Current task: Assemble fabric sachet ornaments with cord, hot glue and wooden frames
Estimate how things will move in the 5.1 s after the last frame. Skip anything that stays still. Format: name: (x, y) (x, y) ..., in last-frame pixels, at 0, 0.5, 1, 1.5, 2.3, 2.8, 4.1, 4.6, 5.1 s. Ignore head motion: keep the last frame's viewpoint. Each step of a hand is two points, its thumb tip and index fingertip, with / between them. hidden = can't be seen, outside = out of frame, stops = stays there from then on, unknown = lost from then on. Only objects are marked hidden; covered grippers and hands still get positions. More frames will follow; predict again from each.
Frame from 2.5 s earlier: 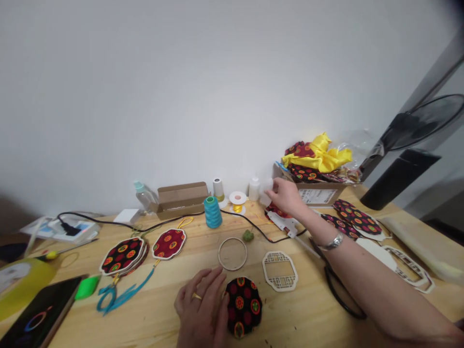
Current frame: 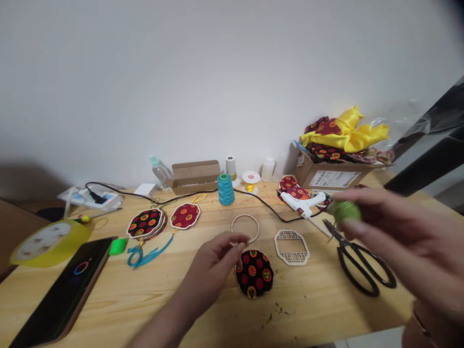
thin wooden ring: (245, 228) (245, 228) (245, 228) (245, 228) (250, 219) (251, 205) stops
small green herb bundle: (347, 212) (341, 223) (333, 237) (323, 256) (323, 256) (323, 256) (319, 254) hidden hidden
needle with fine thread: hidden hidden hidden hidden hidden (273, 219) (245, 249) (249, 244) (244, 187)
left hand: (243, 245)/(251, 243) (248, 214)/(254, 210) (236, 197)/(234, 207) (221, 199)/(225, 201) (234, 232)/(242, 233) (239, 237)/(237, 243) (243, 247)/(242, 253) (242, 238)/(244, 244) (244, 186)/(247, 191)
right hand: (336, 236)/(323, 211) (314, 251)/(300, 239) (253, 218)/(249, 213) (394, 172)/(382, 195) (360, 169)/(361, 187) (313, 187)/(314, 213) (325, 258)/(315, 250) (266, 237)/(247, 212) (247, 197)/(244, 200)

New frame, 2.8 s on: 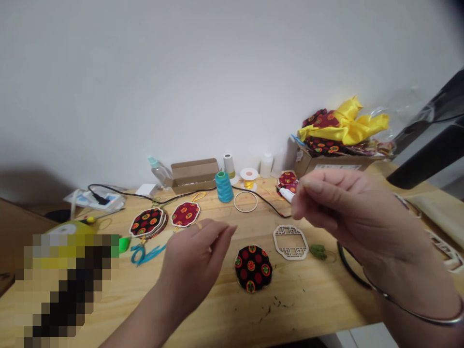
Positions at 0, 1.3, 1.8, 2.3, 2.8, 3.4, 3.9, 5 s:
needle with fine thread: (265, 215) (240, 245) (244, 240) (238, 184) (242, 178) (256, 169) (267, 157) (243, 170)
left hand: (234, 234)/(233, 240) (237, 243)/(237, 249) (237, 235)/(239, 241) (238, 183)/(241, 189) (241, 178)/(245, 188) (255, 185)/(253, 200) (251, 183)/(254, 196) (241, 177)/(248, 163)
right hand: (300, 182)/(302, 207) (324, 252)/(314, 245) (260, 233)/(241, 209) (241, 194)/(239, 197) (244, 176)/(252, 190) (265, 140)/(266, 154) (300, 117)/(304, 132) (248, 161)/(249, 173)

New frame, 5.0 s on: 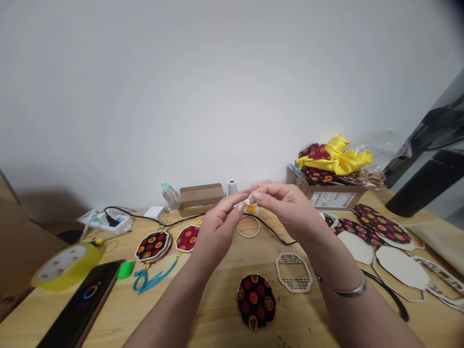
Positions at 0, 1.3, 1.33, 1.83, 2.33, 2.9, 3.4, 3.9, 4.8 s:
needle with fine thread: (248, 200) (249, 197) (249, 197) (253, 198) (262, 192) (258, 189) (245, 202) (247, 203) (238, 219)
left hand: (246, 206)/(252, 194) (243, 205)/(251, 212) (243, 205)/(252, 212) (251, 210)/(257, 219) (247, 208)/(251, 221) (235, 202)/(239, 185) (248, 205)/(254, 221) (251, 206)/(255, 216) (241, 216)/(249, 211)
right hand: (253, 194)/(253, 204) (255, 190)/(253, 200) (255, 190)/(253, 200) (260, 185)/(259, 194) (287, 169)/(288, 181) (267, 183)/(269, 195) (249, 197)/(254, 215) (249, 197)/(253, 210) (244, 220)/(240, 231)

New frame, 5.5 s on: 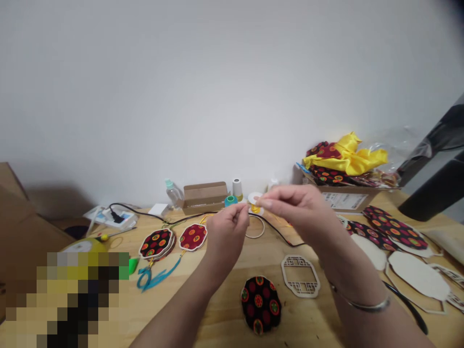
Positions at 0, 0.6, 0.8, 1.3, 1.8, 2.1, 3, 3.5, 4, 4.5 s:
black scissors: (397, 302) (397, 302) (397, 302) (365, 281) (397, 282) (352, 260) (287, 242) (290, 240) (289, 245) (297, 240)
left hand: (246, 208)/(251, 215) (245, 203)/(248, 206) (247, 202)/(249, 206) (249, 203)/(251, 207) (247, 205)/(250, 214) (244, 205)/(247, 221) (248, 207)/(253, 212) (253, 211)/(259, 210) stops
right hand: (261, 204)/(259, 212) (296, 253)/(279, 251) (340, 272)/(325, 264) (370, 291)/(358, 275) (392, 289)/(393, 278) (338, 267)/(315, 244) (295, 238)/(261, 263) (300, 233)/(264, 261) (295, 240)/(268, 264) (298, 231)/(291, 257)

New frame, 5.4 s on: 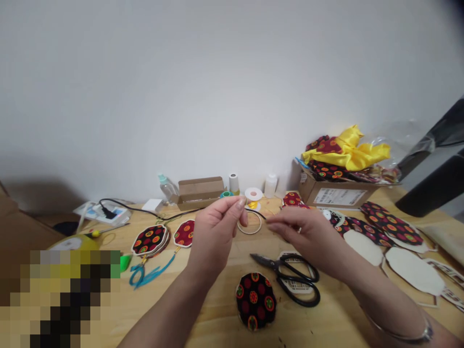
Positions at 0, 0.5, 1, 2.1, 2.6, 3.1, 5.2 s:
needle with fine thread: (246, 200) (254, 205) (248, 206) (266, 205) (282, 191) (285, 211) (252, 213)
left hand: (243, 202)/(248, 212) (250, 206)/(251, 228) (245, 202)/(250, 211) (260, 213)/(264, 228) (256, 211)/(258, 225) (277, 228)/(288, 238) (252, 207)/(256, 216)
right hand: (270, 226)/(267, 233) (258, 207)/(255, 203) (286, 269)/(288, 280) (271, 192)/(274, 203) (316, 167)/(313, 174) (288, 181)/(291, 190) unknown

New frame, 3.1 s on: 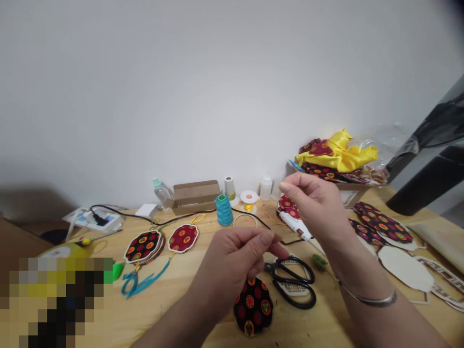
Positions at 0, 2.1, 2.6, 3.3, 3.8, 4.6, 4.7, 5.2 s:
needle with fine thread: (278, 213) (245, 216) (246, 216) (252, 214) (254, 207) (226, 218) (222, 218) (179, 221)
left hand: (269, 230)/(281, 239) (245, 210)/(249, 218) (248, 211)/(252, 217) (247, 211)/(252, 218) (243, 207)/(254, 216) (203, 187)/(242, 200) (197, 186)/(238, 200) (139, 182)/(199, 186)

